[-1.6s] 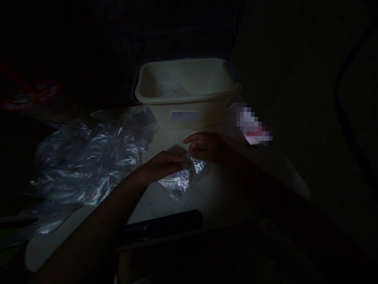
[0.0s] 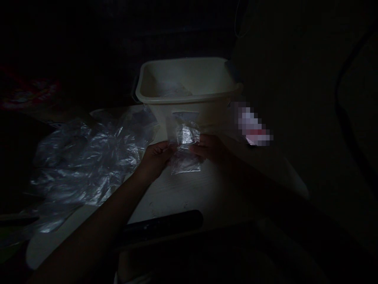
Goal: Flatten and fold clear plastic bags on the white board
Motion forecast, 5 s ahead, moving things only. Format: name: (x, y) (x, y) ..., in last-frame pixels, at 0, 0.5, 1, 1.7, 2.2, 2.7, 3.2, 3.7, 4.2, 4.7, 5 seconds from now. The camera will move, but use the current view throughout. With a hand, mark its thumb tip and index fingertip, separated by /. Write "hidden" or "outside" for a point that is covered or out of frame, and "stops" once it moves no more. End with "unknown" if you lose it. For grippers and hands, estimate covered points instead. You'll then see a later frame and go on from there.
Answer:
small clear plastic bag: (185, 150) (186, 156) (187, 159) (188, 153) hidden hidden hidden hidden hidden hidden hidden
left hand: (179, 148)/(178, 152) (176, 151)/(176, 149) (173, 153)/(177, 151) (180, 155)/(183, 140) (185, 164)/(185, 145) stops

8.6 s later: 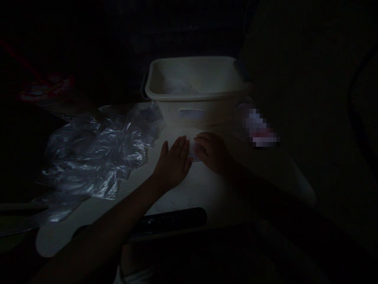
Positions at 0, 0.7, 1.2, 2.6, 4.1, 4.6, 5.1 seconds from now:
left hand: (191, 159)/(191, 143) (194, 161)/(194, 144) (194, 161)/(195, 142) (186, 148)/(188, 150) (184, 145)/(186, 148) (182, 145)/(182, 152) (181, 143)/(180, 149)
right hand: (195, 148)/(193, 143) (201, 146)/(202, 146) (201, 143)/(199, 140) (194, 149)/(193, 150) (198, 142)/(197, 147) stops

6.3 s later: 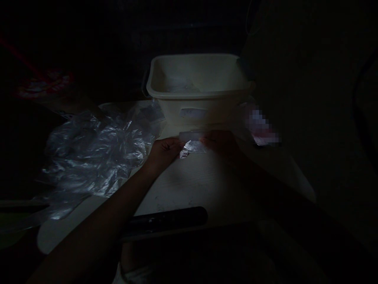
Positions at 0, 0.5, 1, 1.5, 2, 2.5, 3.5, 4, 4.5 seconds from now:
right hand: (200, 139)/(202, 145) (200, 142)/(209, 148) (199, 141)/(207, 148) (199, 143)/(206, 148) (199, 143)/(205, 149) (198, 143)/(202, 149) stops

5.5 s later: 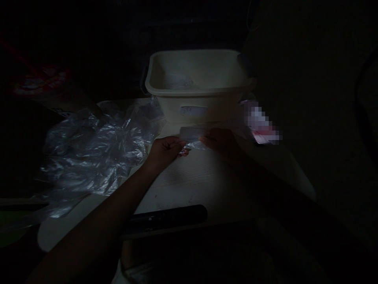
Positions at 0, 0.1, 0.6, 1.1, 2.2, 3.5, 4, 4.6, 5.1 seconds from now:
small clear plastic bag: (193, 138) (193, 138) (192, 142) (192, 144) (193, 150) stops
left hand: (187, 144)/(187, 149) (187, 144)/(187, 149) (182, 141)/(182, 143) (183, 143)/(182, 149) (181, 142)/(183, 142) stops

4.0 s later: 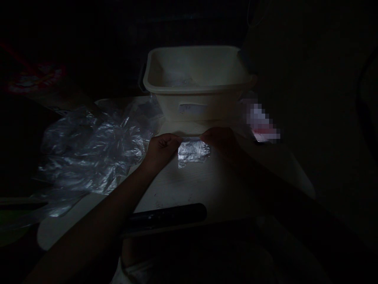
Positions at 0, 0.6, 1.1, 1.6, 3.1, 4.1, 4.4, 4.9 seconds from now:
left hand: (181, 141)/(181, 143) (181, 141)/(181, 143) (181, 141)/(181, 143) (181, 141)/(181, 144) (185, 146)/(184, 148) (188, 151)/(188, 151) stops

